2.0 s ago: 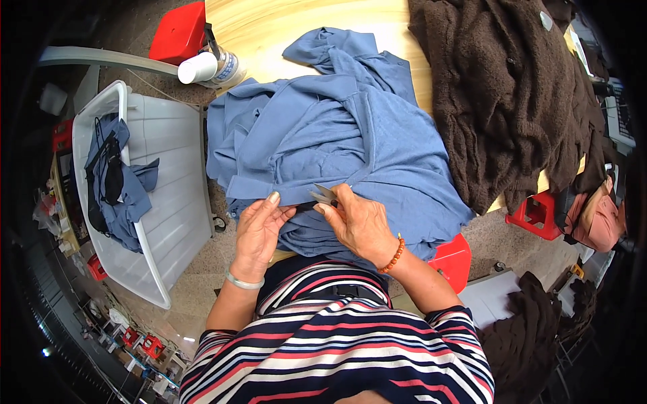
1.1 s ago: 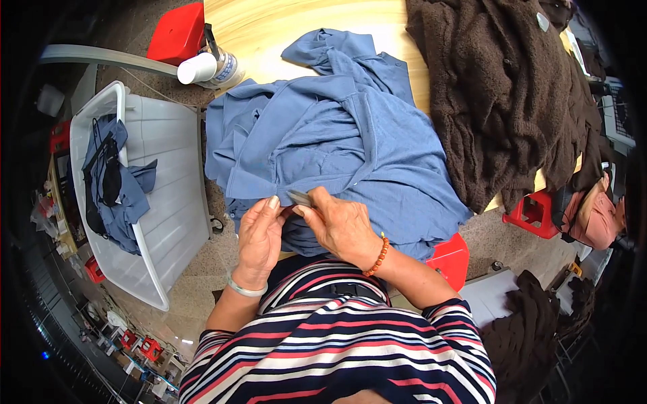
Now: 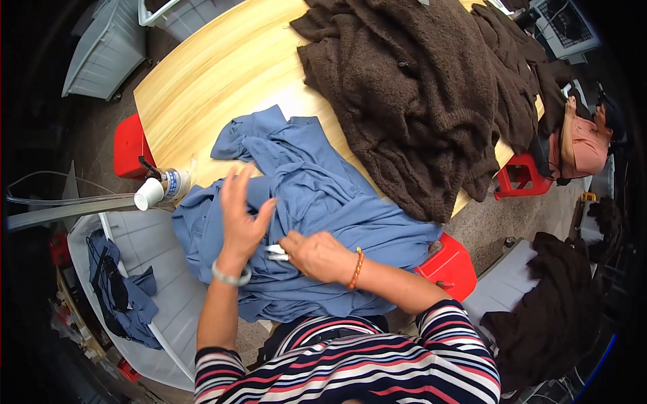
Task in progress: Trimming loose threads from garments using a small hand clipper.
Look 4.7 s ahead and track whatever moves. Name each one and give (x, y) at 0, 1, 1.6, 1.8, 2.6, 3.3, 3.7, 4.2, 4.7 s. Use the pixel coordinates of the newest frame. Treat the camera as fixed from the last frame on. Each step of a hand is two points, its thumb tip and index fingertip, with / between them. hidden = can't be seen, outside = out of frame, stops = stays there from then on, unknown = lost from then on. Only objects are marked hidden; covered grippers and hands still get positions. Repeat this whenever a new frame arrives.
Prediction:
blue button-up garment: (303, 222) (305, 237) (286, 250) stops
orange-handled thread clipper: (283, 254) (358, 193) (347, 248) (368, 236) (312, 272) (333, 248) (332, 246) (321, 268) (301, 280)
left hand: (271, 200)/(252, 171) (226, 184)/(233, 169) (285, 287)/(275, 278) (296, 296)/(287, 290) (310, 309)/(315, 300) (303, 288)/(325, 279) (284, 277)/(291, 272) (275, 283)/(279, 280) (277, 284)/(281, 282)
right hand: (296, 254)/(293, 245) (352, 207)/(356, 189) (342, 255)/(348, 241) (357, 240)/(359, 235) (306, 286)/(321, 273) (315, 260)/(314, 256) (313, 259)/(314, 253) (318, 279)/(320, 254) (305, 291)/(310, 279)

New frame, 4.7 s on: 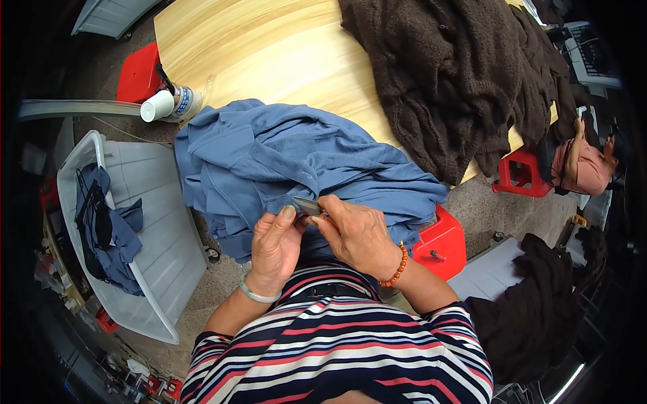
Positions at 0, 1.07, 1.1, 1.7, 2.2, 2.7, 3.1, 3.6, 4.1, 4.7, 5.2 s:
orange-handled thread clipper: (314, 208) (329, 206) (328, 208) (321, 209) (333, 198) (334, 202) (304, 217) (304, 214) (297, 214) (308, 203) (310, 217)
left hand: (286, 210)/(292, 208) (290, 210)/(295, 211) (291, 210)/(295, 211) (292, 212)/(297, 211) (291, 208)/(302, 208) (267, 214)/(283, 213) (266, 217)/(281, 219) (267, 218)/(279, 223) (268, 217)/(281, 224) (270, 209)/(286, 209) (266, 204)/(276, 207)
right hand: (317, 221)/(324, 208) (319, 222)/(330, 205) (319, 224)/(330, 205) (320, 219)/(330, 207) (316, 205)/(322, 208) (320, 212)/(335, 195) (297, 233)/(310, 213) (296, 229)/(311, 210) (297, 226)/(312, 220) (303, 216)/(308, 195) (311, 224)/(312, 209)

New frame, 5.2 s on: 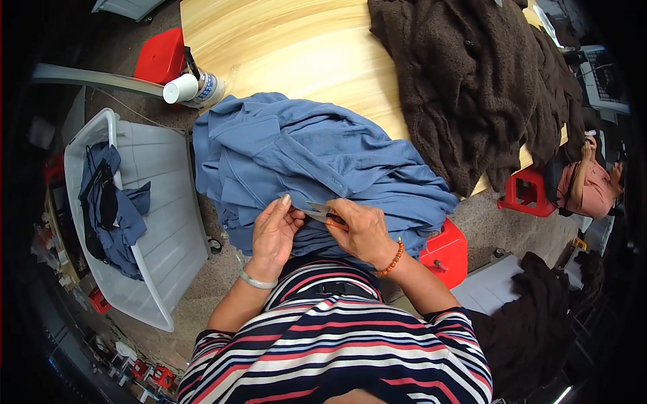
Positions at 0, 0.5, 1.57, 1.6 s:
orange-handled thread clipper: (327, 214) (322, 213) (295, 199) (295, 199)
left hand: (284, 198)/(292, 201) (274, 202)/(278, 196) stops
right hand: (327, 221)/(330, 207) (314, 225)/(325, 204) (294, 212)/(306, 198) (295, 211)/(306, 198)

